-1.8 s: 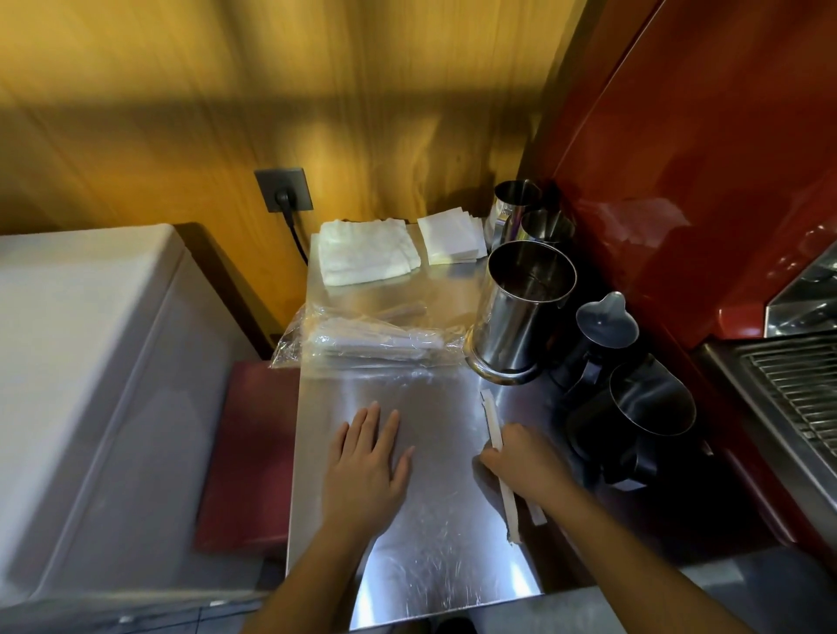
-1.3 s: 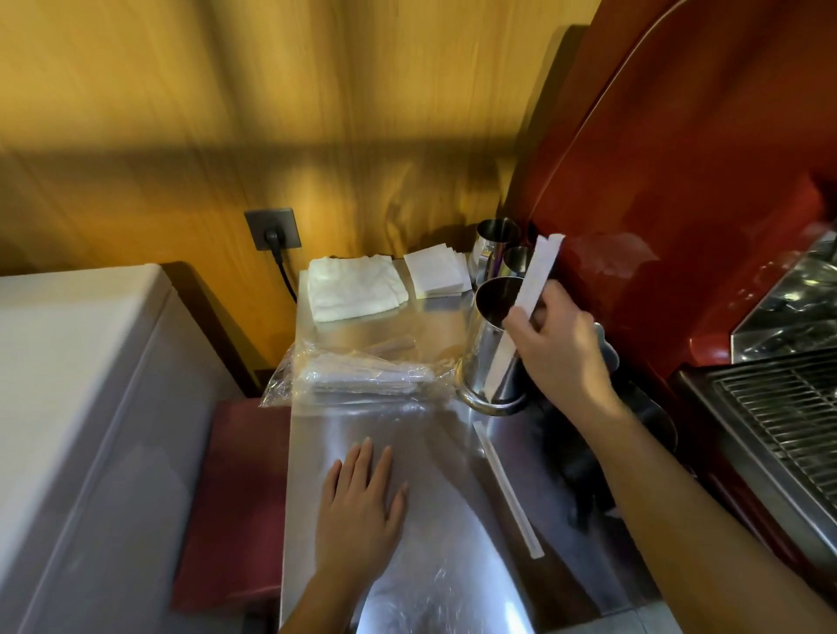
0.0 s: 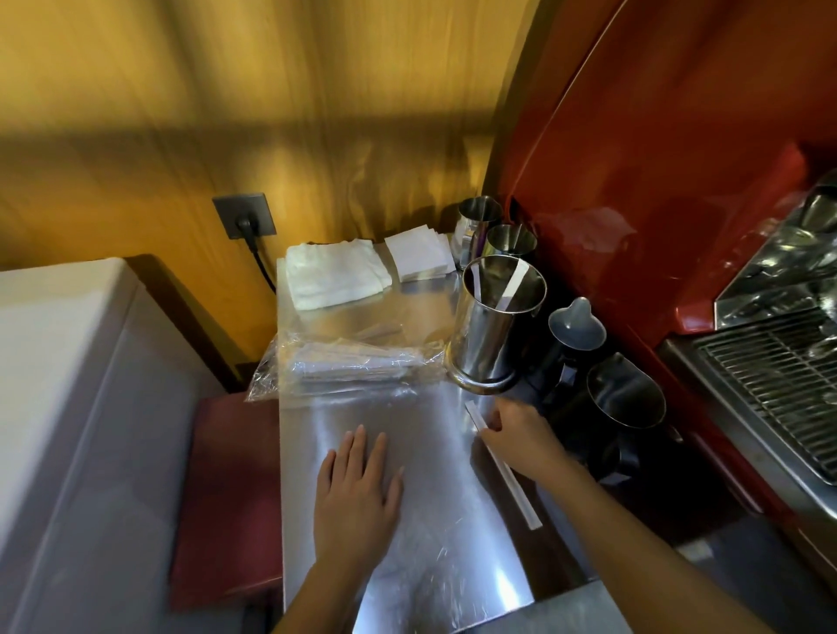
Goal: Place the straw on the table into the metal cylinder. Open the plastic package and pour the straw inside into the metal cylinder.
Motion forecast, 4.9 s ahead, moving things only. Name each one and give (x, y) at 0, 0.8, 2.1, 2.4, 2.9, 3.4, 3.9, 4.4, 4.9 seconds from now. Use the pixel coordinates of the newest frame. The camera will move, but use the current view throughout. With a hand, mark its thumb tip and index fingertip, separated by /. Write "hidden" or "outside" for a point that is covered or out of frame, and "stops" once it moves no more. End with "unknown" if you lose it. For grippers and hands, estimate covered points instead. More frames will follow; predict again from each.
single white paper-wrapped straw: (504, 467) (519, 295) (487, 288) stops
clear plastic bag: (347, 362) (347, 362) (339, 361) (344, 360) (340, 368) (310, 361) (340, 385) (357, 374) (333, 389)
bundle of white paper-wrapped straws: (356, 361) (356, 361) (348, 360) (348, 359) (348, 369) (321, 365) (333, 383) (353, 401) (297, 449)
left hand: (395, 475)/(380, 450) (396, 464)/(381, 454) (346, 403)/(344, 384) (336, 368)/(325, 322) (332, 379)/(321, 351) (349, 338)/(343, 351) (341, 362)/(349, 355) (336, 332)/(303, 250) (307, 276)/(307, 289)
right hand: (485, 424)/(494, 422) (511, 267)/(512, 288) (398, 348)/(399, 344) (377, 371)/(367, 327) (389, 380)/(378, 360) (352, 404)/(351, 368) (353, 353)/(361, 358) (365, 315)/(349, 318) (334, 325)/(340, 299)

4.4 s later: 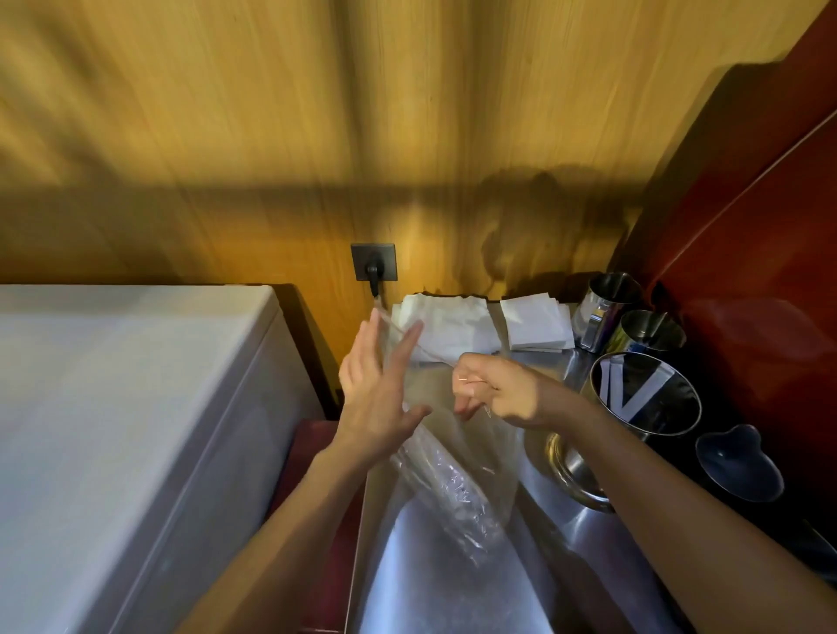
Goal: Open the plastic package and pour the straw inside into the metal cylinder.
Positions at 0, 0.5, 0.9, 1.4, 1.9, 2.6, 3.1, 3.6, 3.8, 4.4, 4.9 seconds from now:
clear plastic bag: (451, 451) (425, 463) (436, 404) (462, 360) (463, 334) (454, 316) (452, 294) (450, 341) (436, 382) (418, 401) (428, 399)
bundle of white paper-wrapped straws: (442, 481) (379, 521) (408, 476) (463, 421) (465, 429) (492, 434) (503, 407) (573, 408) (560, 429) (483, 456) (493, 460)
left hand: (439, 404)/(423, 319) (422, 345)/(419, 357) (414, 275)/(412, 285) (443, 253)/(443, 239) (478, 245)/(457, 256) (523, 282)/(516, 303) (467, 186)/(471, 203) (414, 234)/(406, 242) (393, 289)/(398, 304) (351, 332)/(358, 338) (355, 338)/(369, 344)
right hand: (471, 392)/(456, 395) (441, 404)/(449, 373) (482, 304)/(485, 303) (501, 269)/(503, 278) (511, 334)/(537, 295) (524, 333)/(520, 335) (555, 378)/(548, 372) (601, 311)/(602, 314) (553, 320)/(556, 326) (509, 338)/(513, 328) (528, 365)/(523, 365)

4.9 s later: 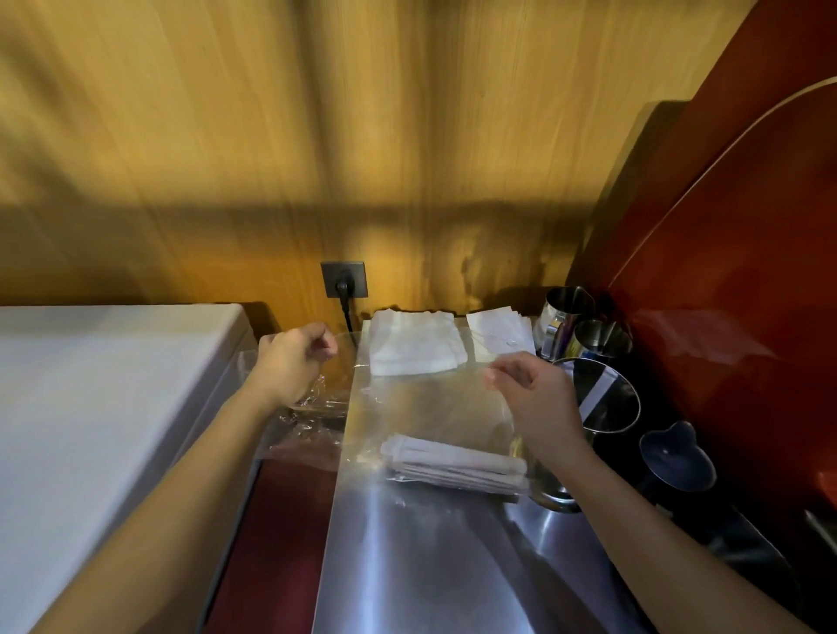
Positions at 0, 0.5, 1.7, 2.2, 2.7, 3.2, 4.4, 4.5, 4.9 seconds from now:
clear plastic bag: (392, 408) (410, 359) (626, 297) (581, 290) (512, 327) (513, 322) (499, 309) (513, 306) (590, 297)
bundle of white paper-wrapped straws: (455, 464) (452, 428) (657, 403) (615, 396) (586, 395) (586, 397) (522, 403) (539, 402) (641, 408)
left hand: (321, 351)/(334, 355) (348, 281)/(351, 285) (546, 194)/(551, 191) (530, 177)/(530, 176) (510, 235)/(514, 233) (496, 218)/(497, 218) (446, 189)/(449, 192) (451, 181)/(456, 183) (469, 188)/(474, 193)
right hand: (484, 371)/(479, 371) (518, 329)/(516, 329) (823, 268)/(836, 274) (655, 356)/(670, 358) (578, 455)/(587, 415) (613, 372)/(619, 383) (559, 421)/(560, 382) (602, 391)/(596, 388) (724, 345)/(727, 356)

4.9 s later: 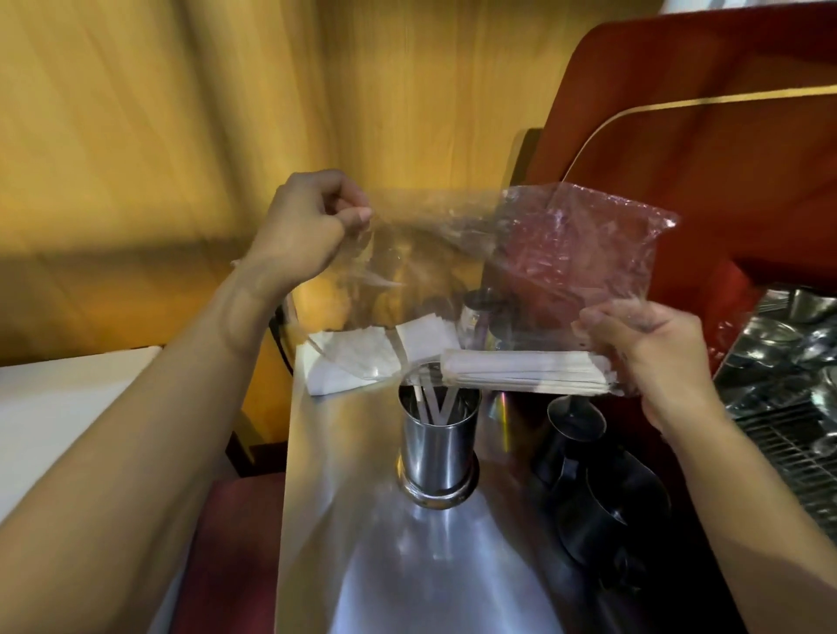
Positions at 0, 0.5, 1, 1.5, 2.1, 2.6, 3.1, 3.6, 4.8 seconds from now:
clear plastic bag: (477, 288) (467, 309) (502, 279) (474, 285) (435, 309) (435, 311) (428, 300) (423, 270) (431, 281)
bundle of white paper-wrapped straws: (527, 371) (532, 373) (594, 352) (552, 341) (480, 347) (459, 349) (463, 333) (452, 314) (453, 340)
left hand: (368, 208)/(371, 212) (361, 276)/(349, 288) (379, 257)/(384, 261) (358, 294)/(361, 294) (416, 255)/(419, 237) (375, 259)/(383, 262) (361, 245)/(369, 249) (359, 256)/(359, 246) (424, 318)/(411, 291)
right hand: (579, 313)/(583, 320) (579, 301)/(587, 310) (635, 243)/(643, 255) (566, 234)/(580, 250) (496, 240)/(516, 250) (550, 269)/(555, 255) (545, 247)/(545, 252) (544, 190)/(550, 197) (509, 225)/(501, 223)

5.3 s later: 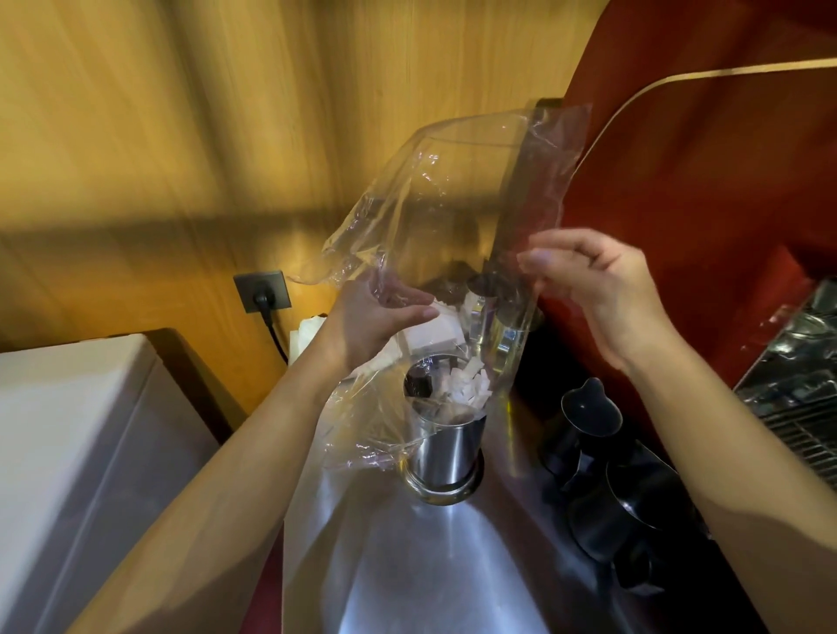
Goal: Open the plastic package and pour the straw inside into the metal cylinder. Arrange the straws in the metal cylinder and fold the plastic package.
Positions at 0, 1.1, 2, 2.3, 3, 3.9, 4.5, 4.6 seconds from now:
clear plastic bag: (445, 275) (420, 255) (289, 514) (332, 526) (410, 550) (401, 508) stops
bundle of white paper-wrapped straws: (464, 387) (464, 387) (464, 387) (464, 387) (464, 387) (464, 387) (510, 350) (509, 348)
left hand: (436, 307)/(421, 293) (300, 283)/(311, 298) (176, 551)/(190, 565) (234, 555)/(244, 581) (325, 564)/(310, 575) (496, 410)/(447, 338) (517, 360)/(493, 347) (512, 351)/(487, 353)
right hand: (530, 260)/(528, 244) (530, 213)/(540, 229) (383, 459)/(391, 470) (411, 464)/(419, 472) (486, 482)/(483, 492) (519, 372)/(533, 354) (508, 361)/(500, 351) (506, 356)/(495, 348)

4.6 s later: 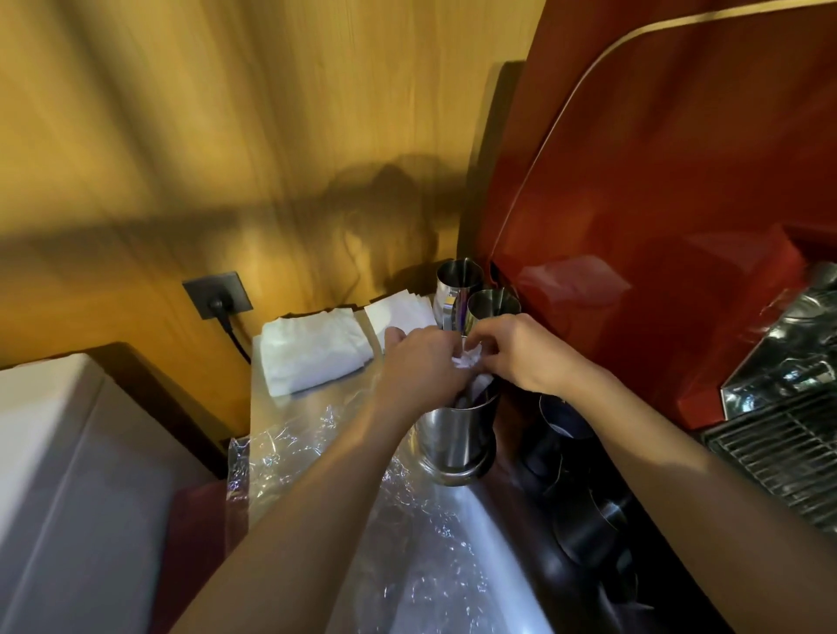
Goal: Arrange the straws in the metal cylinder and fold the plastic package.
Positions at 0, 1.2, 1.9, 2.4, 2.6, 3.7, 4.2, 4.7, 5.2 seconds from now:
clear plastic bag: (373, 516) (373, 516) (369, 574) (358, 568) (352, 564) (376, 612) (364, 623) (312, 494) (317, 493)
left hand: (483, 353)/(456, 356) (451, 350)/(457, 336) (290, 455)/(283, 441) (247, 575)/(240, 586) (258, 602)/(256, 599) (245, 580)/(218, 546) (265, 532)/(261, 497) (118, 529)/(252, 506) (260, 532)/(253, 522)
right hand: (477, 358)/(465, 349) (479, 352)/(467, 342) (411, 455)/(412, 455) (425, 501)/(432, 506) (418, 514)/(423, 512) (459, 491)/(425, 484) (363, 555)/(353, 547) (367, 469)/(365, 460) (365, 485)/(364, 474)

